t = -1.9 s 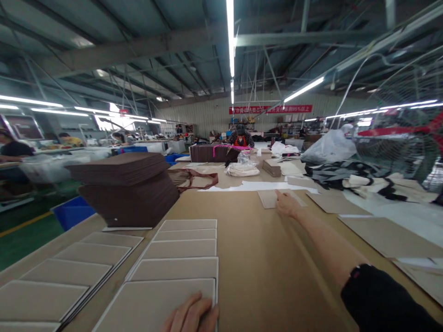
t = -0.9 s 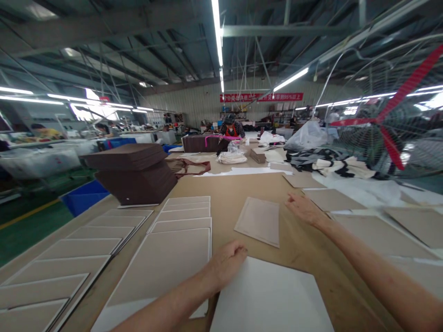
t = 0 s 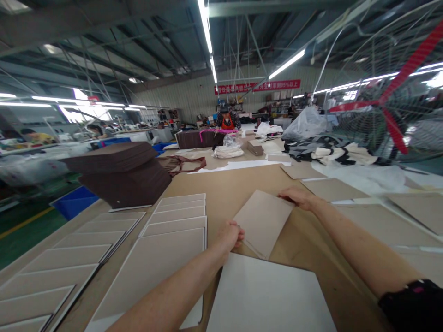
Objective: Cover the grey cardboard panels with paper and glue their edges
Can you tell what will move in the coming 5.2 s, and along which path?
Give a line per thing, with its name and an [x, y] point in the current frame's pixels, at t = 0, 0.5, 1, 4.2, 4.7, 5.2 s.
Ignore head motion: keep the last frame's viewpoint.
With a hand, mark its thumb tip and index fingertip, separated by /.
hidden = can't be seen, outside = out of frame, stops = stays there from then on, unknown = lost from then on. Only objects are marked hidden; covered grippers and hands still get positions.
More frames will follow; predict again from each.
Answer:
beige paper sheet: [262, 222] [265, 180] [217, 185] [268, 300] [269, 302] [265, 305]
grey cardboard panel: [269, 297] [269, 297] [269, 297] outside outside [273, 321]
left hand: [243, 221]/[242, 223] [267, 215]/[250, 194] [217, 200]/[222, 219] [225, 289]/[228, 271] unknown
right hand: [274, 196]/[275, 198] [285, 169]/[285, 173] [293, 206]/[282, 208] unknown

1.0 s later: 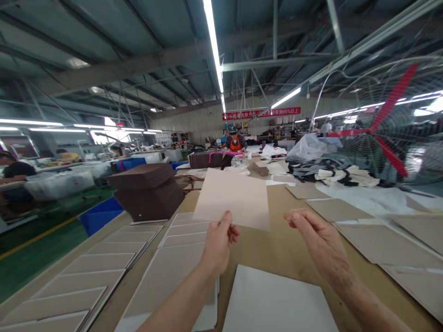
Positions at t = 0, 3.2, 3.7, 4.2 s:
beige paper sheet: [233, 198] [277, 305] [278, 307] [274, 306]
grey cardboard panel: [277, 304] outside outside outside
left hand: [232, 211]/[236, 227] [238, 295]/[240, 279] unknown

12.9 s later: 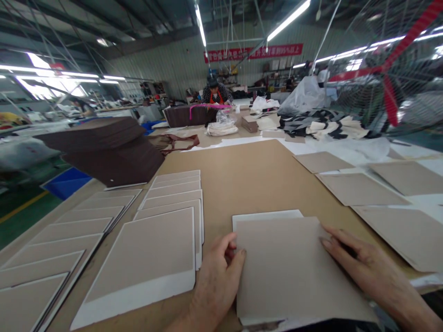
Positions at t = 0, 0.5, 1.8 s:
beige paper sheet: [291, 267] [281, 254] [274, 245]
grey cardboard panel: [269, 217] hidden [273, 239]
left hand: [239, 251]/[240, 238] [235, 239]/[239, 233] [239, 238]/[237, 229]
right hand: [324, 239]/[320, 226] [305, 227]/[300, 219] [302, 224]/[300, 218]

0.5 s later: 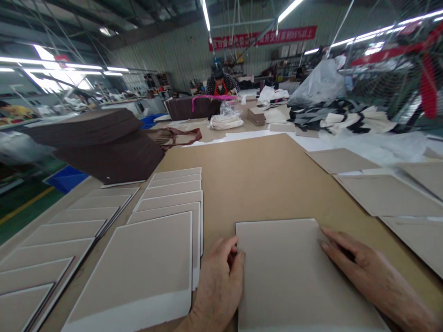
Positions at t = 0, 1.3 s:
beige paper sheet: [294, 275] [285, 262]

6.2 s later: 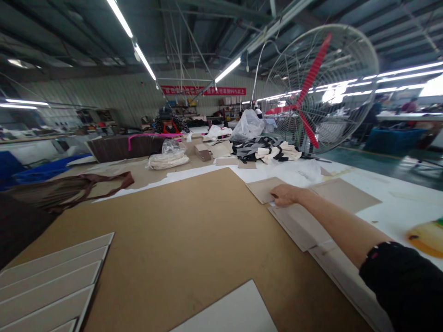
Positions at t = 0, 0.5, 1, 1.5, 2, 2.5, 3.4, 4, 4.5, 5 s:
beige paper sheet: [267, 189] [269, 171] [228, 258] outside outside outside outside outside outside outside
grey cardboard panel: [232, 314] [232, 314] [232, 314] [232, 314] [232, 314] [232, 314] outside outside outside outside
right hand: [272, 203]/[273, 199] [271, 178]/[274, 174] [283, 278]/[282, 278] outside/[303, 326] outside outside outside/[262, 315] outside/[263, 313] outside/[270, 312] outside/[276, 307]

